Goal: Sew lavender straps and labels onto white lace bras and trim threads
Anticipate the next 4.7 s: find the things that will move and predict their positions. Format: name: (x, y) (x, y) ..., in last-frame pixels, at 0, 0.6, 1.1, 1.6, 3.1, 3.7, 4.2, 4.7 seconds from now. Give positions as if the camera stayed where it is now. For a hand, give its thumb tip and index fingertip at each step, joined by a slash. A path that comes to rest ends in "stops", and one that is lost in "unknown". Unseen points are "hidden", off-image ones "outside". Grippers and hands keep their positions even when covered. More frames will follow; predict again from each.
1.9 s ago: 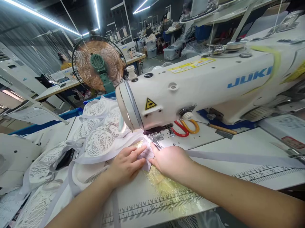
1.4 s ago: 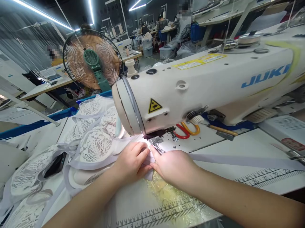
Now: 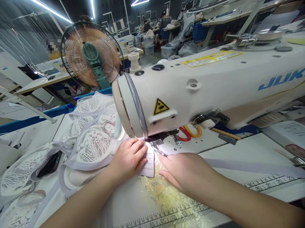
white lace bra with lavender trim: (96, 148) (97, 150) (84, 138) (103, 132) (96, 145) stops
long lavender elastic strip: (236, 165) (240, 166) (242, 161) (233, 173) stops
left hand: (146, 158)/(148, 149) (140, 158)/(142, 150) (127, 139)/(131, 135) (134, 145)/(135, 138) unknown
right hand: (164, 169)/(166, 167) (161, 172)/(167, 171) (160, 188)/(159, 173) outside/(202, 220) outside outside outside (153, 167)/(153, 162)

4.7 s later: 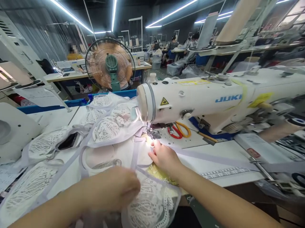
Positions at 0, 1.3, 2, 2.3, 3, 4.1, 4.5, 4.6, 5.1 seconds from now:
white lace bra with lavender trim: (143, 196) (152, 201) (157, 211) (152, 224) (116, 178) (116, 161) (115, 157) (116, 156) (116, 154)
left hand: (135, 187)/(135, 193) (141, 161)/(140, 161) outside outside (137, 155)/(141, 158) (146, 142)/(147, 139) (143, 142)/(142, 142) (143, 142)/(143, 142) (144, 140)/(146, 140)
right hand: (152, 152)/(152, 149) (150, 157)/(151, 152) (147, 162)/(147, 151) (147, 162)/(147, 152) (145, 159)/(140, 145) (150, 154)/(149, 149) stops

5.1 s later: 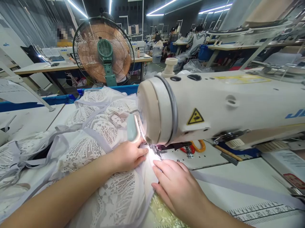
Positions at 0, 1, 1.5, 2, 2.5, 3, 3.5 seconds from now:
white lace bra with lavender trim: (105, 181) (91, 187) (95, 180) (83, 162) (89, 158) (100, 148) (96, 143)
long lavender elastic strip: (234, 187) (217, 191) (223, 191) (229, 188) (240, 187) (233, 182) (232, 183)
right hand: (155, 179)/(152, 172) (161, 187)/(152, 178) (161, 183)/(154, 176) (164, 185)/(157, 181) (162, 185)/(159, 181) (160, 186)/(156, 178) (161, 185)/(157, 180)

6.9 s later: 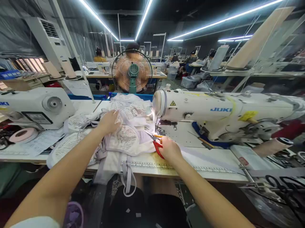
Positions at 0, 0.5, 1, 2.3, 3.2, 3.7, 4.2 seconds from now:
red and orange scissors: (157, 142) (176, 162) (206, 206) (185, 186) (182, 192) (224, 221) outside
white lace bra with lavender trim: (119, 117) (100, 129) outside (137, 209) (135, 207) (162, 223) (154, 227)
right hand: (158, 145)/(160, 145) (163, 161)/(168, 164) (187, 201)/(194, 204) (187, 195)/(198, 197) (183, 218)/(185, 202) unknown

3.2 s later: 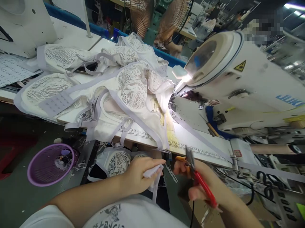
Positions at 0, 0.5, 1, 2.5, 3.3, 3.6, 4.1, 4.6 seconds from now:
red and orange scissors: (194, 174) (224, 202) outside (242, 197) (216, 196) (220, 213) (215, 214) (212, 213)
white lace bra with lavender trim: (126, 165) (150, 181) (156, 197) (185, 204) (190, 195) (186, 187) (185, 187) (187, 190)
left hand: (159, 169)/(167, 162) (140, 186)/(145, 166) (114, 174)/(116, 173) (188, 186)/(185, 183) (190, 188)/(186, 191) (198, 180)/(187, 178) (199, 182)/(186, 180) (202, 186)/(190, 183)

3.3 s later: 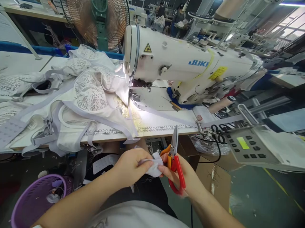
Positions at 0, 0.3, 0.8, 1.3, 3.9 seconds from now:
red and orange scissors: (173, 160) (179, 173) (180, 176) (177, 176) (188, 170)
white lace bra with lavender trim: (150, 168) (146, 163) (145, 164) (146, 165) (114, 181)
left hand: (152, 163)/(152, 167) (152, 153)/(152, 156) (154, 154)/(151, 158) (156, 156)/(154, 159) unknown
right hand: (160, 167)/(163, 164) (179, 189)/(180, 178) (172, 189)/(187, 181) (169, 187)/(184, 183) (170, 170)/(175, 168)

